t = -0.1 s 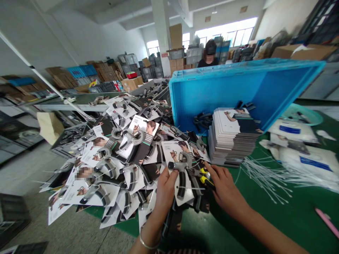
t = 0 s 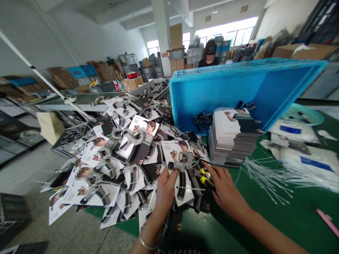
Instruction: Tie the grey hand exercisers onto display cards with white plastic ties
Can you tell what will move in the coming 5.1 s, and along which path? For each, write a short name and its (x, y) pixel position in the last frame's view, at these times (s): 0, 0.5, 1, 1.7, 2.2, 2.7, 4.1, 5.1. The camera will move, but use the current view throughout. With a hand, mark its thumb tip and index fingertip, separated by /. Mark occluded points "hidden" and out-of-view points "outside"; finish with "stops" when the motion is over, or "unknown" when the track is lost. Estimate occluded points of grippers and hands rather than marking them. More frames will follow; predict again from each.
yellow-handled cutting pliers: (204, 176) (205, 176) (209, 216) (203, 194) (206, 200) (209, 207) (213, 201) (217, 182)
grey hand exerciser on display card: (183, 171) (183, 172) (180, 163) (179, 155) hidden hidden hidden hidden
grey hand exerciser on display card: hidden hidden hidden hidden hidden (185, 157) (191, 170) (198, 179)
right hand: (214, 185)/(205, 163) (214, 186)/(205, 169) (209, 218)/(201, 208) (202, 200)/(201, 186) unknown

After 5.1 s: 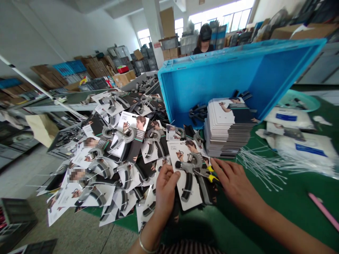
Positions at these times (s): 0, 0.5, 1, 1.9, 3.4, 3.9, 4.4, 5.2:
yellow-handled cutting pliers: (211, 174) (205, 178) (207, 171) (216, 181) (205, 209) (201, 185) (205, 184) (212, 183)
grey hand exerciser on display card: (191, 173) (167, 171) hidden hidden hidden hidden hidden hidden
grey hand exerciser on display card: (129, 135) (129, 135) (129, 135) (190, 178) (180, 160) hidden hidden hidden
grey hand exerciser on display card: hidden hidden hidden hidden hidden (76, 192) (73, 197) (186, 183)
left hand: (179, 170)/(175, 175) (146, 172)/(143, 175) (94, 158)/(95, 155) (180, 167)/(180, 171) (171, 163)/(172, 162) (17, 224)/(8, 216) (77, 196)/(78, 201) (178, 176)/(178, 167)
right hand: (222, 176)/(210, 159) (204, 182)/(199, 174) (203, 178)/(201, 175) (225, 185)/(214, 164) (198, 215)/(197, 219) (197, 196)/(193, 193) unknown

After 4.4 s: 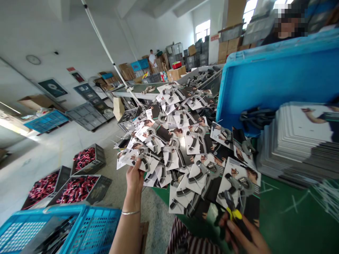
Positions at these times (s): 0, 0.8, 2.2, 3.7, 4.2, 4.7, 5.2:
yellow-handled cutting pliers: (253, 199) (264, 202) (243, 211) (264, 208) (252, 205) (260, 203) (259, 212)
grey hand exerciser on display card: (139, 158) (231, 187) (221, 162) hidden hidden hidden hidden
grey hand exerciser on display card: hidden (168, 143) (168, 143) (168, 143) (166, 142) (214, 161) (242, 172)
left hand: (139, 158)/(138, 162) (223, 176)/(224, 168) (218, 168)/(215, 157) (154, 149)/(151, 154) (158, 146)/(158, 147) (189, 156)/(186, 151) (221, 155)/(219, 155)

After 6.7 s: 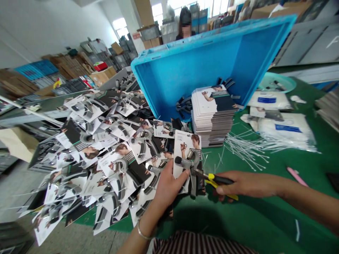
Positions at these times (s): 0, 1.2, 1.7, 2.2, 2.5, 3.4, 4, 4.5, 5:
yellow-handled cutting pliers: (212, 180) (212, 179) (205, 161) (178, 173) (149, 171) (147, 194) (147, 201) (146, 201) (145, 205)
grey hand exerciser on display card: (188, 161) (192, 161) (86, 191) hidden hidden hidden hidden hidden hidden
grey hand exerciser on display card: hidden hidden hidden (115, 176) (109, 182) (107, 193) (81, 196) (83, 194) (80, 197)
left hand: (187, 169)/(183, 161) (193, 171)/(189, 165) (121, 192)/(109, 194) unknown
right hand: (218, 190)/(214, 192) (217, 185)/(215, 185) (204, 175)/(203, 175) (175, 181)/(175, 181) (154, 178)/(143, 165) (156, 192)/(145, 194) (147, 210)/(141, 190) (146, 209)/(144, 196) (146, 213)/(141, 197)

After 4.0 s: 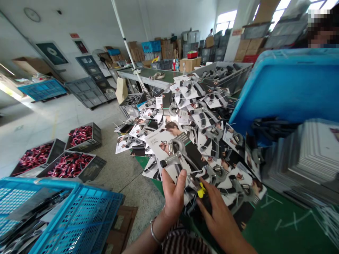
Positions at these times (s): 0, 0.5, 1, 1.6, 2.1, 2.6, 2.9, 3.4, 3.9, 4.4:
yellow-handled cutting pliers: (201, 191) (199, 190) (198, 193) (190, 221) (203, 192) (187, 197) (204, 203) (217, 207) (219, 208) (216, 204)
grey hand exerciser on display card: (175, 152) (175, 151) (172, 152) (166, 156) hidden hidden hidden hidden hidden hidden
grey hand exerciser on display card: hidden hidden hidden hidden (170, 150) (171, 149) (165, 160) (197, 178) (200, 180) (200, 180)
left hand: (182, 170)/(174, 161) (183, 172)/(173, 163) (180, 173)/(170, 162) (163, 168)/(160, 163) (150, 153)/(150, 155) (172, 147)/(164, 147) (158, 157)/(153, 148) (198, 176)/(198, 157) (204, 178)/(207, 162) (205, 178)/(208, 163)
right hand: (199, 199)/(200, 179) (197, 197)/(197, 184) (196, 200)/(196, 184) (186, 221)/(181, 213) (197, 198)/(194, 195) (183, 204)/(180, 201) (203, 213)/(194, 207) (223, 221)/(213, 219) (225, 222)/(221, 223) (218, 216)/(215, 220)

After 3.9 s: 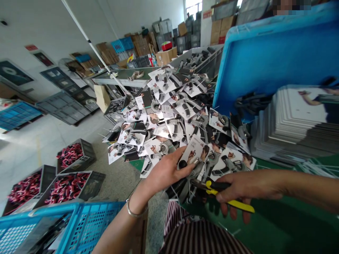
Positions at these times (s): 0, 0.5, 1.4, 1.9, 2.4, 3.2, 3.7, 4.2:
yellow-handled cutting pliers: (211, 188) (208, 185) (204, 181) (199, 214) (210, 181) (209, 172) (212, 195) (201, 181)
grey hand exerciser on display card: (190, 168) (190, 167) (177, 151) (149, 155) hidden hidden hidden hidden
grey hand exerciser on display card: (160, 151) (160, 151) hidden hidden (161, 156) (184, 168) (179, 164) (167, 152)
left hand: (193, 165)/(193, 149) (194, 164)/(195, 150) (168, 147)/(162, 143) (134, 154)/(134, 154) (152, 153)/(149, 154) (182, 159)/(174, 150) (167, 151)/(165, 146) (160, 150)/(153, 144)
right hand: (216, 199)/(215, 201) (210, 195)/(210, 200) (208, 190)/(205, 170) (202, 219)/(192, 208) (206, 188)/(203, 185) (218, 179)/(207, 159) (217, 202)/(205, 187) (208, 188)/(201, 170)

